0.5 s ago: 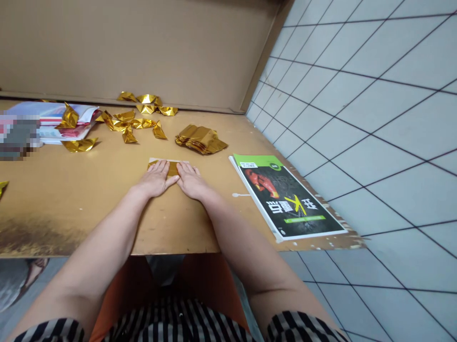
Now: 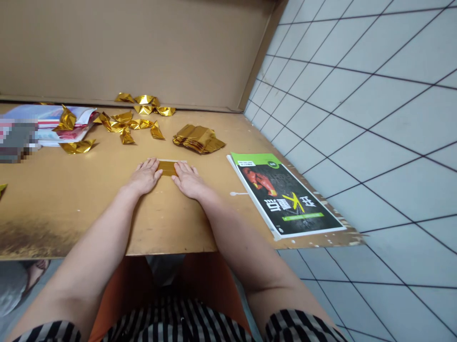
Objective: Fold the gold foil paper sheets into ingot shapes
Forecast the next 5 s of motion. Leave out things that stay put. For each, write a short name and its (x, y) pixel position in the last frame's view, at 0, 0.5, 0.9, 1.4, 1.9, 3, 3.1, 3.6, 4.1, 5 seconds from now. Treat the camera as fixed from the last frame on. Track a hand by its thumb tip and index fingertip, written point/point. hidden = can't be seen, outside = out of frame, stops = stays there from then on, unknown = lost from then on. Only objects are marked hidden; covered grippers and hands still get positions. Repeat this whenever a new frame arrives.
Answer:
left hand: (160, 169)/(158, 161) (160, 169)/(159, 161) (162, 171)/(160, 160) (149, 170)/(156, 156) (148, 176)/(157, 175) (164, 184)/(170, 185) (165, 184)/(168, 187) (162, 179)/(157, 181) (170, 189)/(173, 178) (160, 175)/(162, 178)
right hand: (171, 174)/(173, 164) (182, 166)/(180, 159) (183, 170)/(180, 157) (186, 171)/(179, 169) (190, 173)/(181, 175) (175, 179)/(166, 178) (178, 179)/(170, 178) (188, 177)/(178, 178) (189, 177)/(179, 178) (186, 166)/(185, 156)

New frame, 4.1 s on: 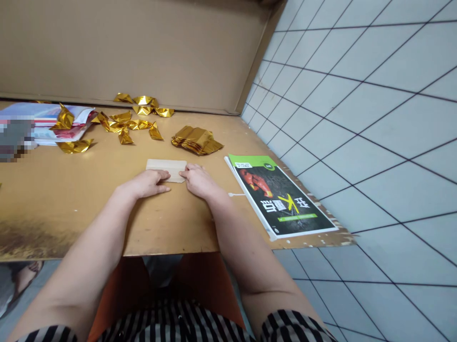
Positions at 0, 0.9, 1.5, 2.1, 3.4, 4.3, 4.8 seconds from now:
single gold foil paper sheet: (169, 169) (170, 170) (172, 173) (168, 175) (168, 168) (161, 163) (162, 164)
left hand: (168, 189)/(171, 179) (159, 176)/(160, 178) (157, 173)/(163, 161) (161, 175)/(163, 178) (159, 179)/(174, 178) (172, 181)/(177, 172) (160, 180)/(157, 174)
right hand: (187, 177)/(177, 178) (184, 167)/(183, 156) (184, 167)/(176, 164) (174, 176)/(165, 172) (177, 177)/(166, 167) (167, 180)/(164, 168) (168, 179)/(166, 170)

